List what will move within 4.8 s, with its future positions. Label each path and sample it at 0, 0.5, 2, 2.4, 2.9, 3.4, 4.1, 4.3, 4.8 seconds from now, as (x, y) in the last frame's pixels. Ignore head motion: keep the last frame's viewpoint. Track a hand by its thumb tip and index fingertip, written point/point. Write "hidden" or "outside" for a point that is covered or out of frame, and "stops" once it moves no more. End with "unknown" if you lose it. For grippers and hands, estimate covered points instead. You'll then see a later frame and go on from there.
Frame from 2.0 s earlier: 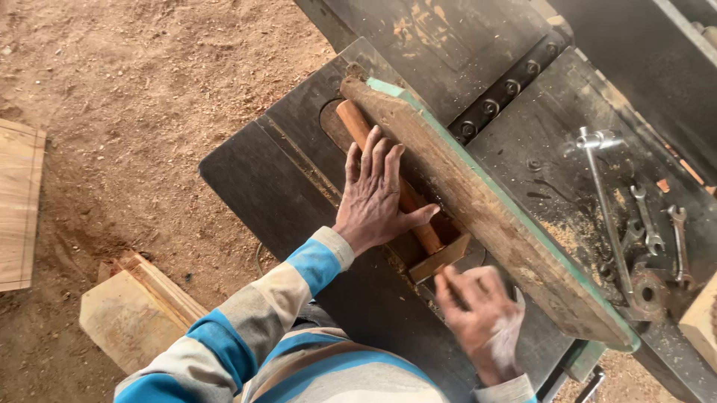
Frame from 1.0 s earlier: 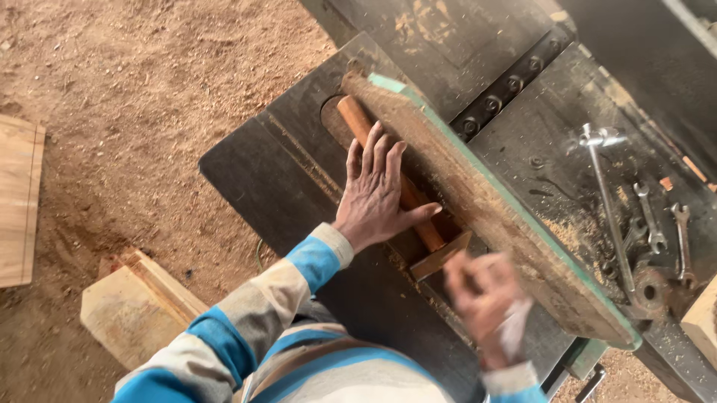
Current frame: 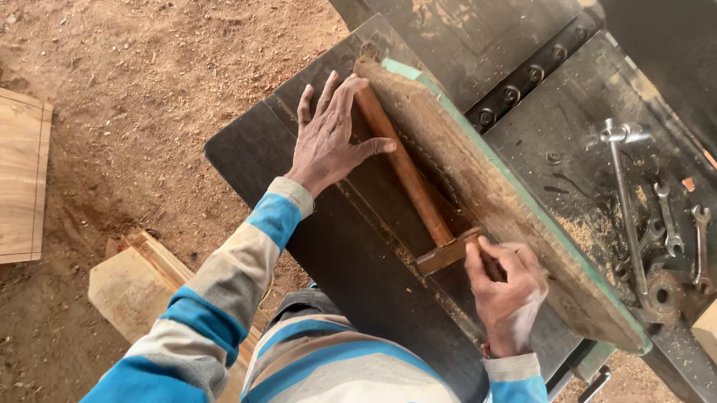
hammer with wooden handle: (414, 188) (413, 190) (416, 188) (412, 193) (416, 194) (420, 198) (415, 200) (413, 204) (412, 208)
small brown sharpening stone: (491, 263) (466, 277) (472, 278) (442, 293) (444, 298) (471, 300) (463, 301) (483, 284) (474, 296)
left hand: (394, 152)/(362, 85) (395, 152)/(363, 85) (394, 153)/(362, 87) (405, 162)/(358, 86) (429, 185)/(375, 93) (416, 247)/(453, 221) (423, 253)/(453, 223) stops
right hand: (474, 248)/(485, 243) (474, 266)/(456, 265) (458, 256)/(463, 268) (420, 276)/(432, 266) (425, 283)/(434, 280) (449, 282)/(458, 275) (443, 291)/(454, 283) (463, 268)/(471, 268) (455, 284)/(467, 286)

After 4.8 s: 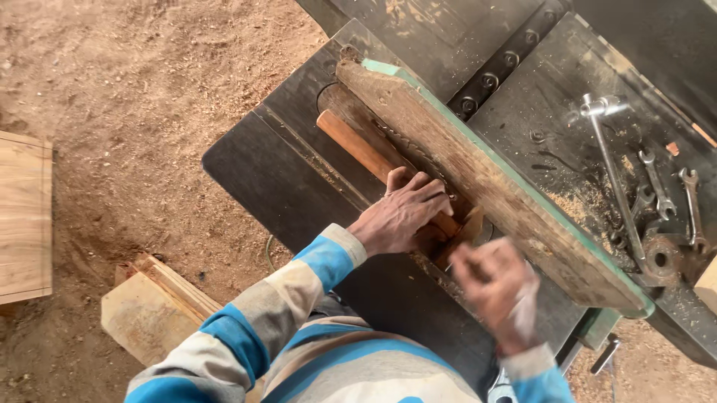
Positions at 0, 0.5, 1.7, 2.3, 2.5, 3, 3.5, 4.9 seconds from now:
hammer with wooden handle: (409, 193) (396, 222) (362, 287) (359, 279) (359, 281) (357, 280) (356, 283) (366, 295)
small brown sharpening stone: (475, 269) (480, 280) (429, 212) (441, 217) (419, 199) (420, 204) (427, 227) (461, 205)
left hand: (425, 237)/(448, 208) (433, 248)/(441, 218) (405, 231)/(387, 215) (405, 232)/(390, 216) (407, 235)/(395, 216) (409, 243)/(390, 229) (410, 247)/(395, 230) (414, 237)/(397, 224)
right hand: (456, 260)/(468, 260) (463, 273)/(469, 263) (409, 208)/(415, 199) (420, 213)/(424, 208) (401, 198)/(402, 188) (402, 204)/(403, 195) (410, 227)/(411, 216) (444, 194)/(444, 188)

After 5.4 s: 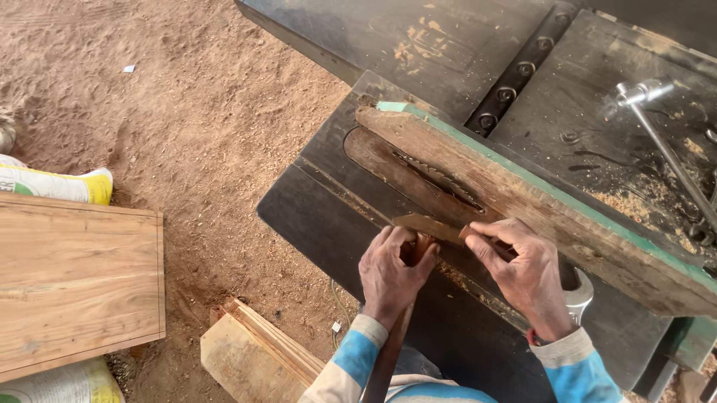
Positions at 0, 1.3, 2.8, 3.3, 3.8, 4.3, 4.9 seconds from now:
small brown sharpening stone: (494, 245) (474, 238) (484, 245) (470, 232) (470, 231) (487, 245) (477, 236)
right hand: (473, 242)/(475, 228) (453, 236)/(455, 228) (465, 247)/(466, 237) (452, 232)/(456, 224) (454, 234)/(457, 223) (467, 245)/(471, 236) (459, 234)/(465, 225)

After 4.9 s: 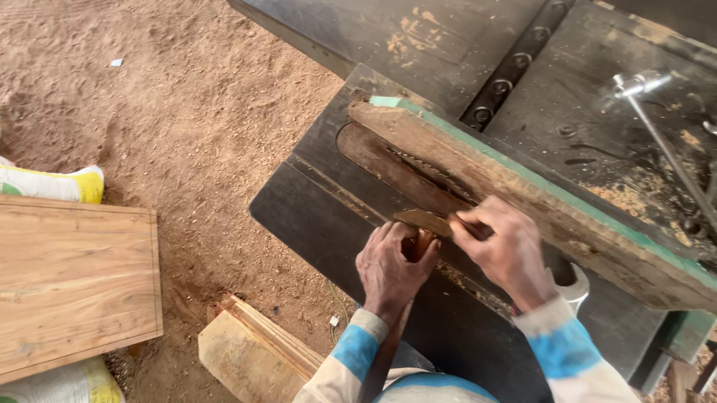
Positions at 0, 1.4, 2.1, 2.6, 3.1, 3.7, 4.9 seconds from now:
hammer with wooden handle: (403, 310) (401, 310) (403, 311) (404, 310) (393, 306) (389, 316) (371, 289)
small brown sharpening stone: (474, 228) (468, 228) (460, 223) (481, 232) (506, 237) (456, 218) (404, 208)
left hand: (437, 246)/(416, 238) (433, 247)/(411, 239) (435, 247)/(414, 239) (437, 249)/(414, 242) (424, 255)/(405, 242) (401, 249)/(399, 240) (391, 222)/(389, 205)
right hand: (456, 227)/(462, 218) (448, 231)/(451, 219) (444, 225)/(447, 214) (463, 233)/(465, 224) (486, 233)/(488, 217) (464, 231)/(456, 204) (415, 226)/(413, 203)

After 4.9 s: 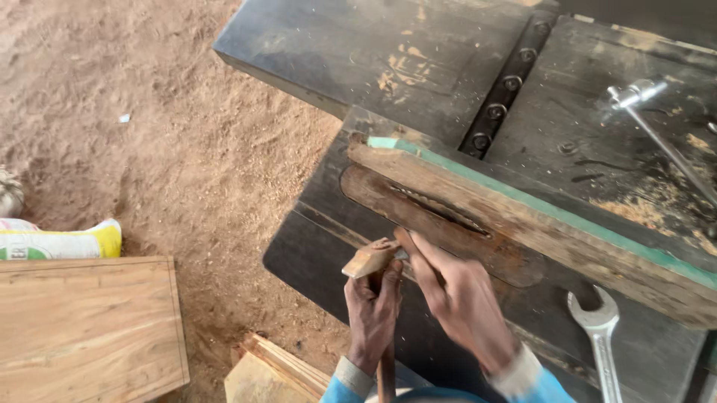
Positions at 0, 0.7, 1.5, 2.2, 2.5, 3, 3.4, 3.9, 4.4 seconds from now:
small brown sharpening stone: (410, 245) (413, 274) (402, 239) (409, 237) (409, 245) (399, 240) (401, 249) (411, 256) (408, 238)
right hand: (424, 264)/(419, 238) (413, 276)/(406, 255) (405, 243)/(402, 219) (409, 244)/(412, 217) (415, 256)/(406, 227) (402, 244)/(393, 224) (407, 262)/(400, 233) (418, 267)/(416, 243) (409, 242)/(399, 218)

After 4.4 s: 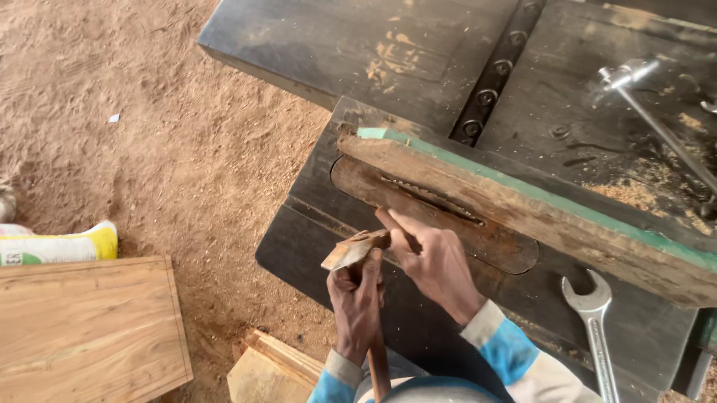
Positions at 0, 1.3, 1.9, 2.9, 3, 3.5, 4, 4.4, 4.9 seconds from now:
hammer with wooden handle: (375, 329) (367, 318) (371, 323) (374, 261) (374, 261) (374, 258) (379, 253) (386, 234) (392, 231)
small brown sharpening stone: (395, 228) (380, 231) (395, 234) (511, 273) (505, 270) (474, 242) (478, 284) (475, 291) (495, 247)
left hand: (377, 254)/(376, 240) (371, 252)/(374, 251) (384, 253)/(387, 245) (431, 281)/(418, 240) (430, 275)/(422, 239) (428, 276)/(421, 252) (432, 273)/(425, 247) (433, 266)/(434, 239) (435, 269)/(432, 242)
right hand: (396, 232)/(385, 209) (385, 237)/(376, 216) (400, 236)/(398, 220) (512, 275)/(508, 259) (500, 271)/(494, 254) (452, 245)/(454, 229) (457, 283)/(458, 272) (457, 293)/(460, 279) (473, 244)/(480, 233)

